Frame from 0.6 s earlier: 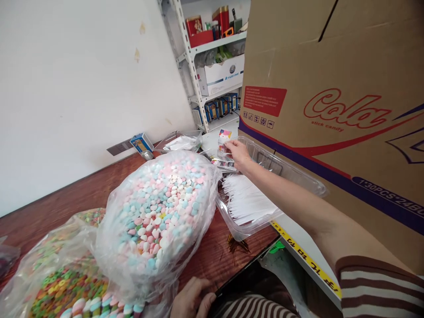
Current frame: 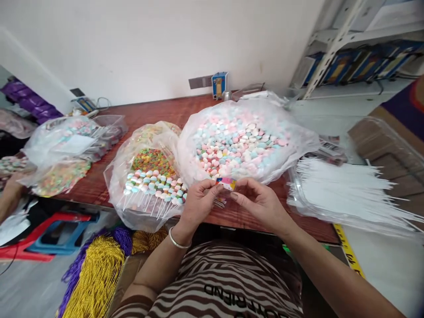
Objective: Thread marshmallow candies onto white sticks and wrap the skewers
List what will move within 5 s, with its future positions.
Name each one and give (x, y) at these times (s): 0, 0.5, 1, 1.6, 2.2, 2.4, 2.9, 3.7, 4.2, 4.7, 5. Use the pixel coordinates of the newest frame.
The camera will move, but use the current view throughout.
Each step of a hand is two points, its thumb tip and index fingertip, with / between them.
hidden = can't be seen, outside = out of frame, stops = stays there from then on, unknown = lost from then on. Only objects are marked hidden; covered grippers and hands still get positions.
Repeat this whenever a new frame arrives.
clear printed candy wrapper: (224, 187) (205, 183) (191, 203) (183, 203) (184, 204) (184, 205) (185, 204) (186, 203) (189, 202) (187, 205) (184, 204)
left hand: (224, 185)/(226, 191) (208, 215)/(209, 211) (193, 201)/(193, 203) (180, 199)/(180, 203) (177, 197)/(177, 197) (175, 197)/(177, 198) (175, 199)/(185, 197) (177, 196)/(181, 202) (182, 197)/(185, 199) stops
right hand: (232, 192)/(231, 189) (214, 184)/(216, 184) (195, 202)/(201, 207) (187, 203)/(190, 200) (187, 204)/(193, 201) (190, 197)/(196, 201) (193, 195)/(198, 203) (192, 198)/(194, 207) (193, 202)/(198, 207) (194, 200)/(193, 205) (191, 200)/(189, 201)

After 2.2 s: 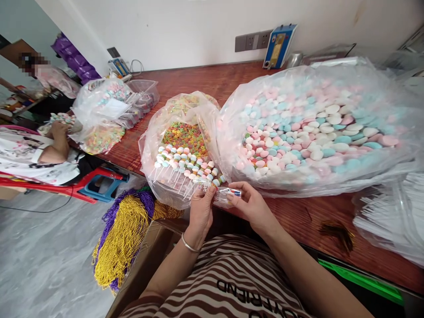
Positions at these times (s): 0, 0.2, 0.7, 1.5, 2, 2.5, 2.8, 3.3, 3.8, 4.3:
clear printed candy wrapper: (220, 193) (220, 194) (223, 194) (223, 192) (227, 193) (224, 195) (221, 194) (209, 193) (147, 199) (202, 180)
marshmallow skewer on white stick: hidden hidden hidden hidden hidden hidden hidden hidden (187, 167) (236, 191)
left hand: (214, 184)/(211, 183) (211, 183)/(212, 184) (213, 186)/(220, 185) (213, 182)/(214, 189) (220, 186)/(221, 188) (218, 185)/(220, 188) (217, 185)/(219, 189) (194, 181)/(200, 187) (138, 194)/(147, 202) (193, 169)/(199, 180)
right hand: (226, 195)/(230, 192) (232, 188)/(235, 194) (235, 187)/(237, 196) (235, 191)/(233, 199) (233, 194)/(237, 200) (234, 193)/(233, 197) (231, 192)/(228, 192) (221, 190)/(219, 183) (172, 172)/(176, 176) (265, 216)/(253, 215)

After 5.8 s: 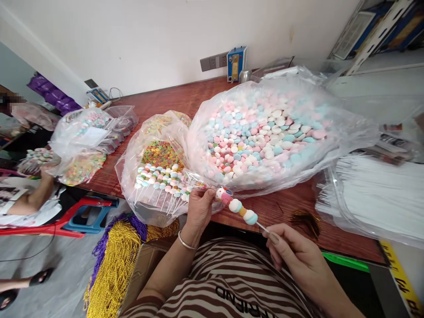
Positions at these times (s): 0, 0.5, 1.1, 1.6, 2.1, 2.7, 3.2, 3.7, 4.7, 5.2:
clear printed candy wrapper: (211, 190) (215, 188) (208, 186) (217, 187) (220, 183) (222, 182) (222, 185) (215, 186) (221, 182) (223, 182)
marshmallow skewer on white stick: (238, 208) (239, 207) (235, 207) (238, 206) (240, 205) (238, 203) (241, 201) (236, 205) (241, 201) (239, 199)
left hand: (215, 188)/(212, 193) (219, 188)/(219, 188) (218, 181)/(223, 190) (219, 175)/(232, 190) (228, 177)/(237, 189) (232, 179)/(238, 188) (227, 183)/(238, 173) (221, 168)/(218, 166) (232, 171)/(235, 172) (232, 174)/(237, 178)
right hand: (270, 234)/(263, 242) (270, 227)/(263, 243) (264, 232)/(259, 234) (264, 231)/(260, 240) (263, 233)/(257, 230) (258, 230)/(250, 224) (262, 215)/(258, 229) (259, 227)/(254, 228) (257, 224)/(250, 219) (250, 220)/(244, 217)

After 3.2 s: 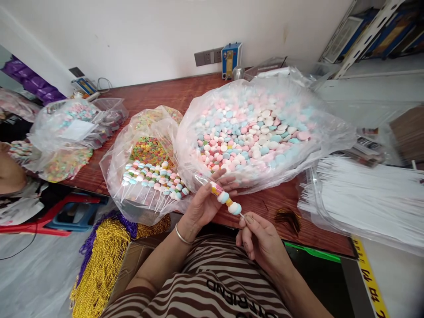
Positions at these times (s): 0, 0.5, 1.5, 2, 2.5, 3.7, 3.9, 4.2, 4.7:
clear printed candy wrapper: (208, 184) (201, 185) (207, 181) (209, 180) (217, 188) stops
left hand: (211, 182)/(224, 172) (208, 166)/(206, 164) (218, 170)/(221, 170) (218, 173)/(223, 177) (215, 172)/(220, 167) (217, 169)/(223, 171) (223, 170)/(225, 172) (226, 172)/(224, 172) (228, 177)/(227, 173)
right hand: (246, 213)/(242, 226) (243, 224)/(238, 225) (241, 221)/(235, 217) (235, 217)/(229, 215) (236, 212)/(229, 219) (237, 219)/(232, 231) (235, 218)/(235, 227) (237, 217)/(232, 218) (235, 217)/(230, 222)

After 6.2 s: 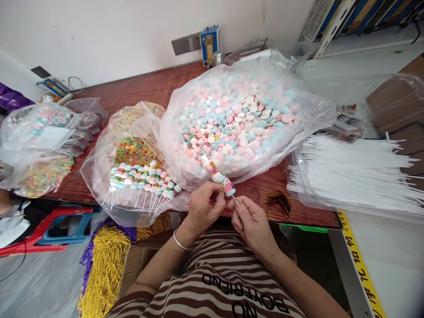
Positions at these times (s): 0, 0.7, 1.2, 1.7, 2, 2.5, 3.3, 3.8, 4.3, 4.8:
clear printed candy wrapper: (217, 175) (206, 180) (227, 166) (225, 169) (227, 168) (227, 170) (219, 174) (228, 176) (216, 173) (222, 176)
marshmallow skewer on white stick: (221, 179) (208, 184) (229, 171) (227, 172) (229, 172) (229, 174) (220, 177) (228, 177) (219, 176) (224, 181)
left hand: (222, 193)/(225, 195) (205, 161)/(207, 160) (223, 184)/(225, 178) (228, 191)/(230, 194) (229, 192)/(229, 191) (231, 194)/(235, 195) (237, 184)/(243, 180) (229, 184)/(239, 179) (233, 188)/(232, 189) (238, 197)/(238, 190)
right hand: (235, 200)/(230, 208) (227, 209)/(224, 210) (240, 194)/(236, 203) (239, 197)/(233, 205) (238, 197)/(232, 205) (239, 197)/(234, 207) (232, 202)/(227, 204) (237, 196)/(232, 205) (233, 199)/(232, 197) (241, 200)/(238, 201)

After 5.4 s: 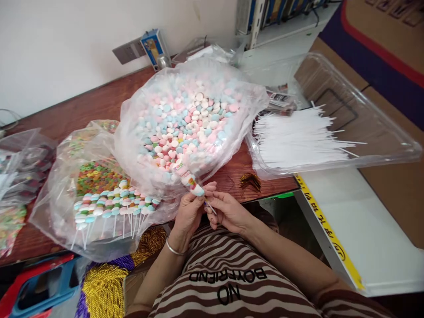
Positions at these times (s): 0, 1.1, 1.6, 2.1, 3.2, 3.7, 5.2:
clear printed candy wrapper: (189, 180) (216, 176) (213, 175) (199, 169) (197, 168) (191, 215) (123, 248)
marshmallow skewer on white stick: (192, 184) (212, 179) (210, 177) (198, 174) (197, 173) (194, 210) (126, 251)
left hand: (204, 195)/(207, 194) (198, 193)/(201, 183) (197, 191)/(201, 189) (201, 189)/(199, 191) (200, 187)/(203, 189) (178, 194)/(176, 191) (95, 281)/(137, 243)
right hand: (206, 200)/(206, 205) (208, 193)/(210, 194) (205, 193)/(206, 194) (204, 190)/(209, 191) (202, 191)/(206, 193) (208, 190)/(210, 195) (139, 265)/(150, 272)

